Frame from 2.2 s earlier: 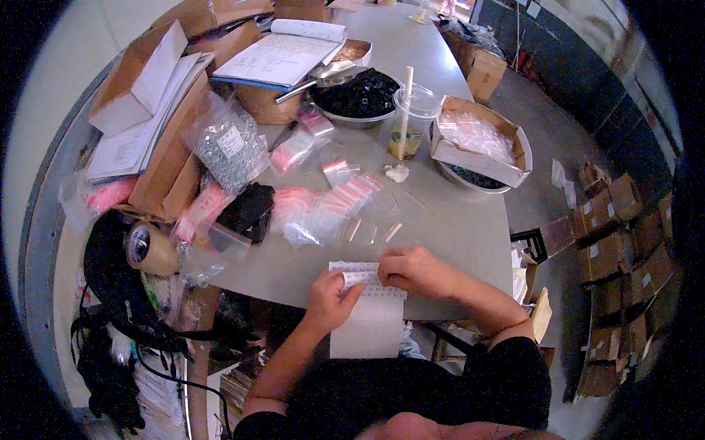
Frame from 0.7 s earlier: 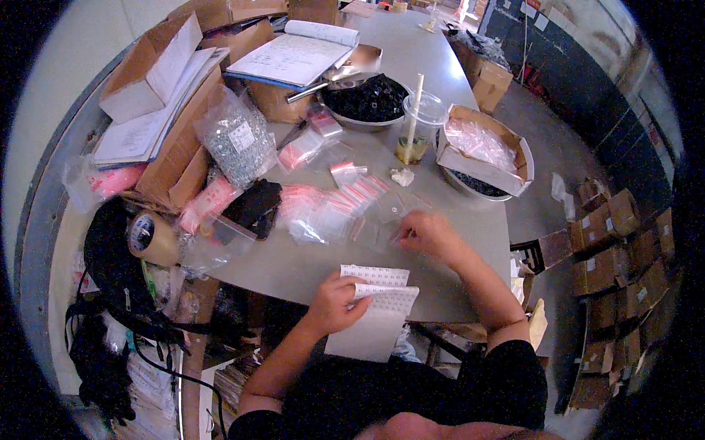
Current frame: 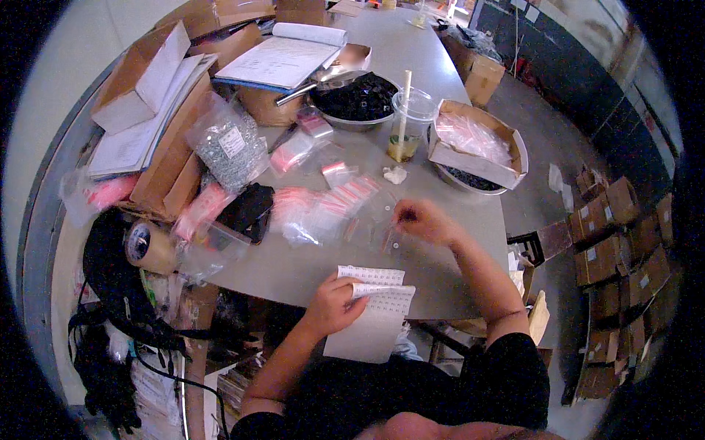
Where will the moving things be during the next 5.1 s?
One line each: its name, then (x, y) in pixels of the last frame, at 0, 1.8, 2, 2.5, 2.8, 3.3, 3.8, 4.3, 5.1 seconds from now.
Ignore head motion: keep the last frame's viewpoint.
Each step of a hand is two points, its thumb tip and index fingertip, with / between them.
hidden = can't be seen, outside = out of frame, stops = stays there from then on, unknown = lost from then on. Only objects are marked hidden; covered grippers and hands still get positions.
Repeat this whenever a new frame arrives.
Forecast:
bunch of small clear zip bags: (394, 220) (398, 219) (396, 226) (430, 196) (475, 136) hidden hidden hidden hidden
right hand: (397, 232)/(397, 223) (406, 242)/(404, 209) (403, 252)/(391, 208) (423, 199)/(423, 191) (477, 136)/(481, 124) (365, 287)/(361, 276) (367, 285)/(366, 274) (379, 246)/(376, 237) (349, 218)/(351, 204)

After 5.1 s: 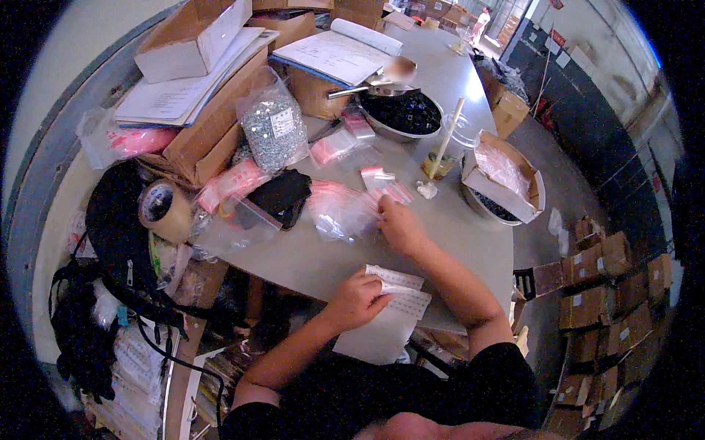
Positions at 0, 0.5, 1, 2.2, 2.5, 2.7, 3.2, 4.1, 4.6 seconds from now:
bunch of small clear zip bags: hidden hidden (395, 233) (399, 241) (390, 236) (398, 238) (397, 235) (496, 166) hidden
right hand: (377, 222)/(381, 209) (372, 221)/(380, 213) (391, 280)/(386, 270) (386, 228)/(386, 216) (389, 241)/(391, 231) (406, 246)/(409, 240) (409, 254)/(415, 229) (499, 166)/(509, 163) (386, 296)/(386, 283)

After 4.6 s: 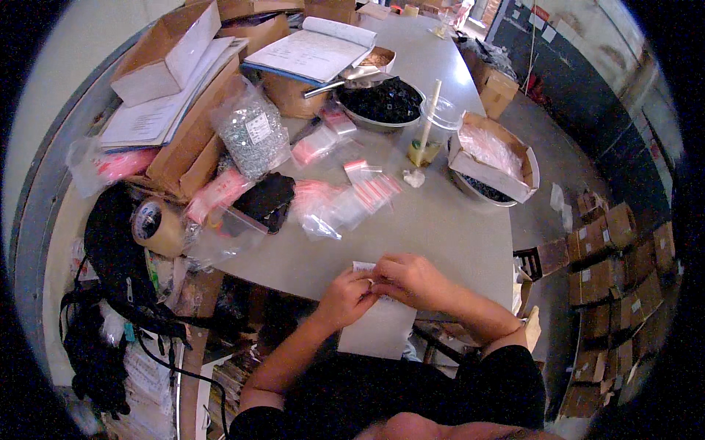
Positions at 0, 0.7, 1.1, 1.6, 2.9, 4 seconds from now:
white sticker label sheet: (378, 312) (379, 313) (384, 314) (385, 311) (383, 310) (378, 296)
small clear zip bag with red strip: hidden hidden (357, 202) (364, 212) (436, 211) hidden
right hand: (378, 291)/(377, 277) (380, 288)/(381, 278) (369, 275)/(367, 260) (366, 239)/(365, 226) (429, 212)/(437, 208) (407, 285)/(408, 271)

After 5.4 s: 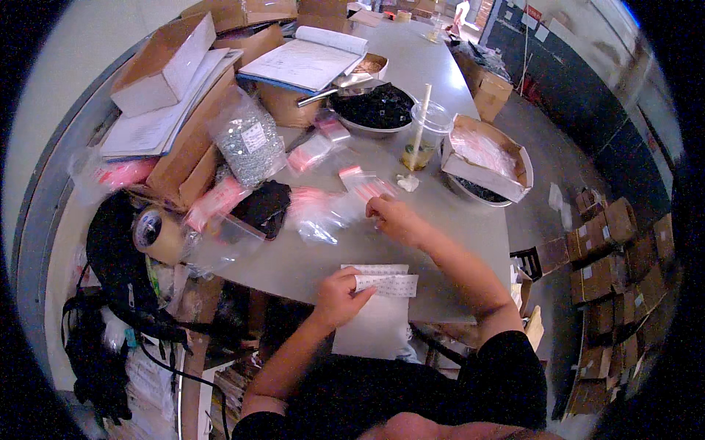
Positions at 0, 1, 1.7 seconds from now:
bunch of small clear zip bags: (371, 195) (381, 210) (381, 207)
right hand: (376, 224)/(373, 214) (393, 234)/(406, 211) (385, 228)/(392, 217)

